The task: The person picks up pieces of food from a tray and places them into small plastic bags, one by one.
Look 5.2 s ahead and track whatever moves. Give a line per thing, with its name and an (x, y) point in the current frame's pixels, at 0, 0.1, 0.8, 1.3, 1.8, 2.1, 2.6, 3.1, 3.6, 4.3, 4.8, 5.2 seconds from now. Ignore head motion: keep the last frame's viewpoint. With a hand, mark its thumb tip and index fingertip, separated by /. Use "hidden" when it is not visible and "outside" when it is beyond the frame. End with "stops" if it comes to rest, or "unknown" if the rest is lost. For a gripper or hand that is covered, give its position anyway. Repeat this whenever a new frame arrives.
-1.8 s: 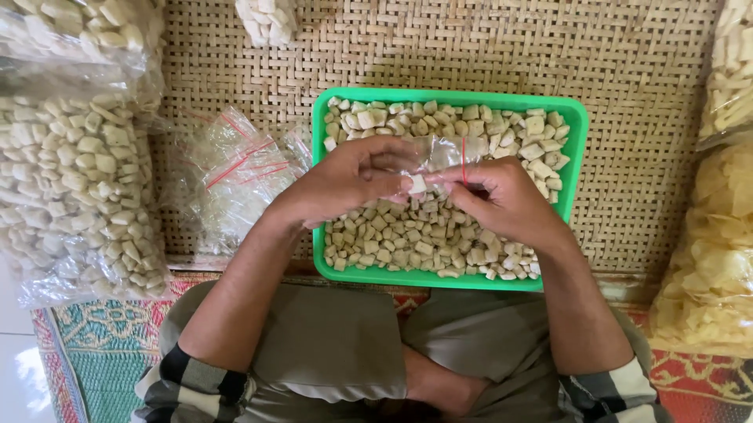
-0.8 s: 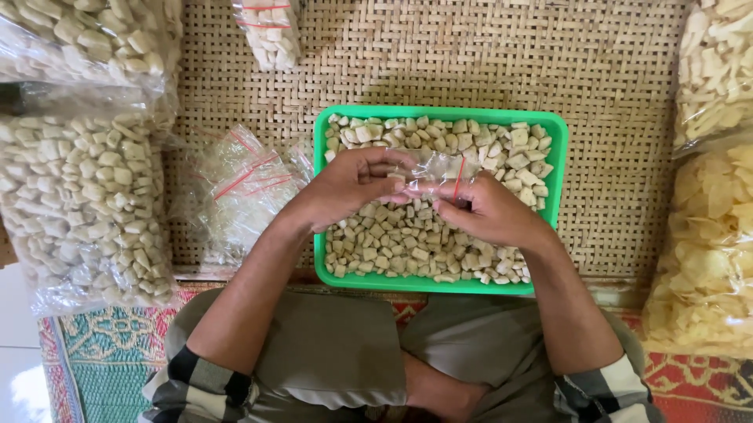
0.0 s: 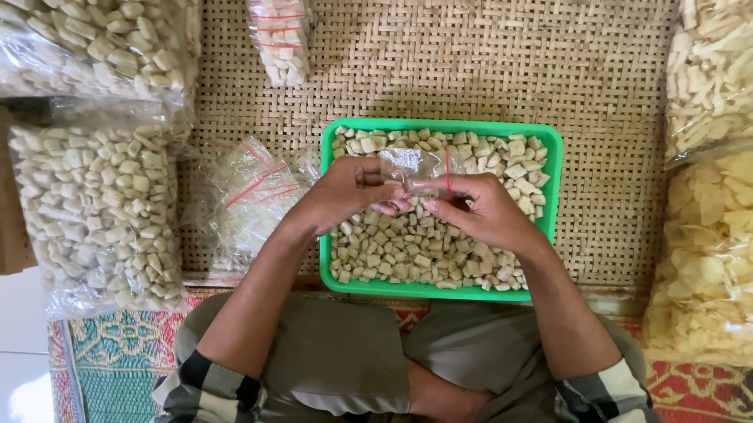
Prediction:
small clear zip bag with red seal: (419, 173) (412, 168) (367, 137) (381, 151) (391, 156) (394, 157) (403, 176) (392, 162) (400, 166) (406, 174) (402, 171) (407, 178)
pale oblong snack piece: hidden hidden hidden hidden (439, 148) (457, 155) (426, 172) (412, 162) (412, 159) (407, 164) (403, 164) (411, 177)
left hand: (401, 191)/(405, 176) (396, 188)/(401, 173) (345, 168)/(353, 152) (360, 175)/(367, 158) (369, 176)/(376, 160) (372, 178)/(383, 159) (399, 186)/(401, 166) (408, 175)/(401, 154) (402, 173)/(399, 162) (403, 179)/(406, 162) (401, 172)/(402, 155) (402, 184)/(406, 168)
right hand: (433, 206)/(415, 181) (438, 207)/(424, 165) (420, 171)/(402, 157) (409, 178)/(415, 169) (450, 155)/(441, 144) (467, 152)/(456, 145) (432, 169)/(425, 162) (426, 167)/(426, 159) (433, 172)/(431, 167) (429, 182)/(417, 164) (424, 178)/(424, 172) (426, 181)/(420, 171)

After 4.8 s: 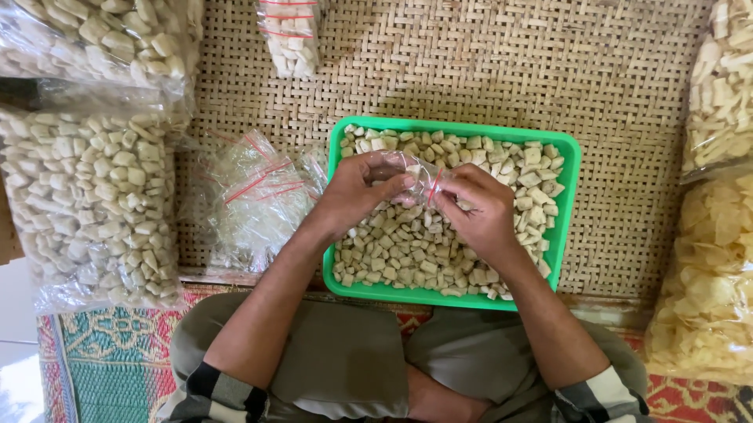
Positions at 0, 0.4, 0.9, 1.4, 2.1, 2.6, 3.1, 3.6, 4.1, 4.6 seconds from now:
small clear zip bag with red seal: (412, 180) (417, 188) (423, 185) (415, 186) (418, 195) (423, 188) (398, 133) (402, 136) (406, 139) (413, 153)
pale square snack piece: hidden hidden hidden (384, 200) (390, 208) (389, 195) (366, 156) hidden hidden hidden
pale oblong snack piece: (413, 173) (421, 187) (423, 179) (407, 189) (394, 187) (406, 184) (372, 142) (376, 142) (378, 145) (383, 153)
left hand: (411, 181)/(412, 163) (411, 195)/(415, 177) (418, 193)/(424, 172) (402, 173)/(414, 183) (402, 193)/(422, 174) (398, 176)/(408, 169) (360, 131)/(374, 127) (370, 141)/(380, 126) (373, 145)/(384, 127) (380, 156)/(391, 138)
right hand: (434, 189)/(435, 184) (436, 191)/(431, 181) (440, 185)/(445, 187) (426, 194)/(422, 182) (427, 198)/(422, 207) (445, 186)/(428, 176) (431, 204)/(419, 187) (393, 227)/(390, 216) (382, 227)/(384, 224) (391, 218)/(390, 214)

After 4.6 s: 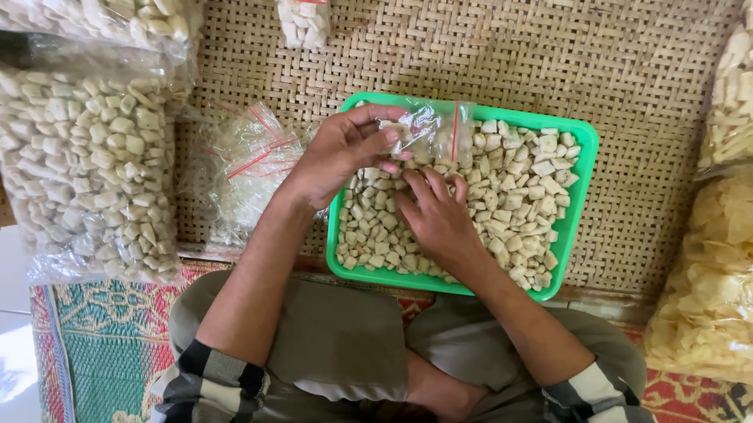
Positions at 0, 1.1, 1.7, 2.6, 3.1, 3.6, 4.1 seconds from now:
small clear zip bag with red seal: (428, 132) (435, 157) (420, 167) (429, 169) (429, 178) (427, 173) (416, 151)
pale square snack piece: hidden (402, 172) (401, 177) (401, 185) (402, 191) (397, 181) (383, 164)
pale oblong snack piece: (397, 130) (414, 158) (399, 167) hidden hidden hidden hidden
pale square snack piece: hidden (467, 156) (442, 163) (426, 155) (412, 158) (408, 152) (384, 129)
left hand: (394, 133)/(405, 115) (412, 154)/(422, 146) (424, 173)/(429, 148) (421, 170)/(427, 154) (426, 171)/(434, 158) (401, 163)/(421, 147) (395, 133)/(409, 130)
right hand: (399, 201)/(399, 196) (471, 164)/(480, 152) (455, 173)/(455, 160) (462, 168)/(446, 168) (454, 185)/(426, 176) (455, 189)/(426, 181) (469, 164)/(449, 145)

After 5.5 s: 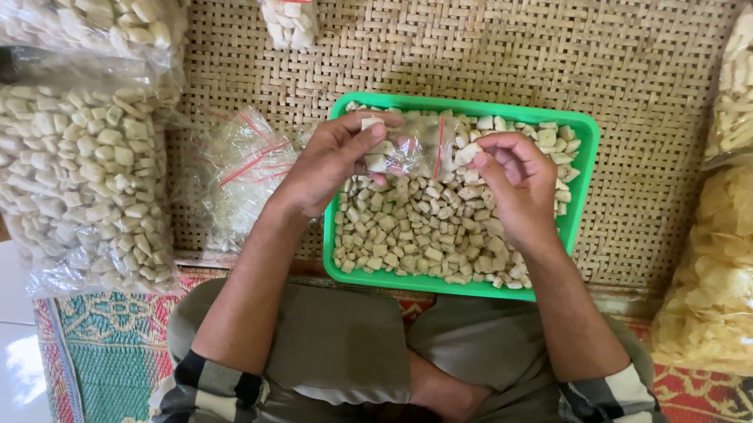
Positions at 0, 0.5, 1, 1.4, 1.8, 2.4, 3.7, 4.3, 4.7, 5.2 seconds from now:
small clear zip bag with red seal: (409, 145) (414, 158) (412, 161) (417, 166) (420, 166) (424, 173) (403, 131) (411, 144) (418, 149) (424, 161)
pale square snack piece: (375, 163) (389, 174) hidden hidden hidden (397, 188) (375, 159) (386, 171) (394, 177) (400, 182)
pale oblong snack piece: (384, 148) (383, 154) (383, 158) (391, 162) (390, 161) hidden hidden hidden hidden hidden
pale square snack piece: (372, 123) (383, 140) (382, 144) (390, 148) (389, 147) (395, 155) (359, 124) (372, 138) (382, 144) (387, 151)
pale square snack piece: (467, 154) (458, 162) (448, 168) (436, 164) (426, 151) (416, 156) (385, 125) (396, 139) (404, 144) (409, 152)
pale square snack piece: hidden hidden hidden hidden hidden hidden (492, 141) (487, 142) (462, 150) (460, 157)
left hand: (380, 128)/(399, 120) (403, 152)/(408, 141) (414, 167)/(406, 149) (419, 169)/(418, 148) (418, 168)/(417, 144) (412, 163)/(426, 151) (385, 121)/(400, 115) (404, 152)/(413, 127) (410, 157)/(420, 137) (415, 164)/(430, 143)
right hand: (478, 161)/(479, 149) (464, 162)/(461, 149) (452, 169)/(451, 158) (445, 171)/(450, 169) (454, 166)/(441, 158) (462, 175)/(430, 160) (496, 144)/(488, 131) (483, 149)/(484, 140) (464, 160)/(477, 146) (458, 166)/(471, 152)

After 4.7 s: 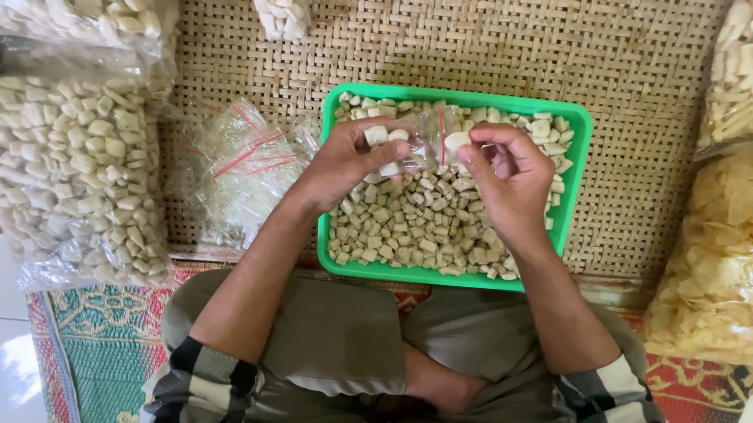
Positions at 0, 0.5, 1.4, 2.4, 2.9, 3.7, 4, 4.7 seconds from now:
small clear zip bag with red seal: (412, 141) (418, 153) (411, 160) (416, 167) (422, 173) (407, 146) (396, 124) (402, 135)
pale square snack piece: (388, 169) (394, 174) (386, 176) (382, 181) (387, 188) hidden hidden (375, 159)
pale square snack piece: (375, 136) (381, 143) (378, 143) (384, 147) (392, 153) (373, 133) (356, 115) (365, 124)
pale square snack piece: (456, 141) (454, 149) (426, 164) (409, 182) (409, 189) (400, 165) (389, 145) (396, 154)
left hand: (404, 149)/(414, 128) (409, 156)/(424, 135) (409, 148)/(418, 142) (408, 151)/(417, 145) (406, 162)/(421, 145) (400, 144)/(404, 134) (384, 125)/(386, 115) (391, 135)/(396, 125)
right hand: (458, 151)/(471, 137) (452, 158)/(466, 143) (452, 168)/(441, 159) (447, 185)/(426, 183) (444, 187)/(420, 177) (474, 153)/(462, 139) (466, 156)/(457, 142) (460, 149)/(456, 146)

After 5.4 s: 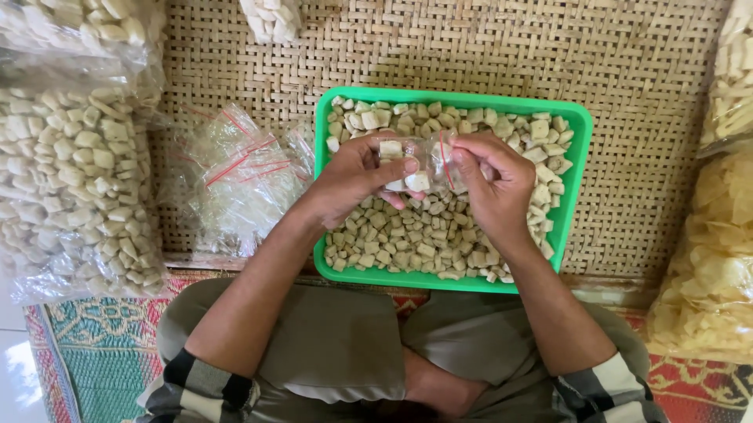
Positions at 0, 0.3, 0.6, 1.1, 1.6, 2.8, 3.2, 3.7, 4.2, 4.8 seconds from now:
small clear zip bag with red seal: (419, 165) (417, 163) (419, 163) (419, 167) (418, 167) (380, 112) (376, 106) (376, 112) (377, 112) (387, 125)
pale square snack piece: (394, 184) (393, 183) (396, 184) hidden hidden (351, 142) (346, 137) (348, 142) (348, 140) (354, 150)
pale square snack piece: (389, 149) (388, 148) (389, 149) (391, 153) (388, 149) (334, 107) (326, 103) (332, 107) (333, 104) (343, 115)
pale square snack piece: (416, 181) (414, 180) (414, 182) (416, 184) (413, 183) (375, 131) (370, 126) (372, 133) (373, 133) (379, 144)
pale square snack piece: (442, 152) (439, 157) (434, 157) (435, 155) (421, 152) (358, 95) (349, 89) (354, 95) (357, 92) (369, 105)
left hand: (417, 164)/(422, 153) (415, 162)/(418, 152) (416, 163)/(419, 152) (420, 167)/(425, 151) (414, 163)/(418, 153) (366, 103)/(371, 99) (353, 102)/(367, 93) (357, 106)/(372, 98) (360, 107)/(373, 99) (369, 119)/(381, 110)
right hand: (455, 149)/(449, 141) (447, 165)/(454, 153) (453, 159)/(457, 157) (442, 162)/(450, 158) (440, 167)/(435, 162) (437, 157)/(441, 139) (420, 170)/(427, 163) (385, 171)/(379, 149) (370, 179)/(369, 149) (462, 144)/(462, 119)

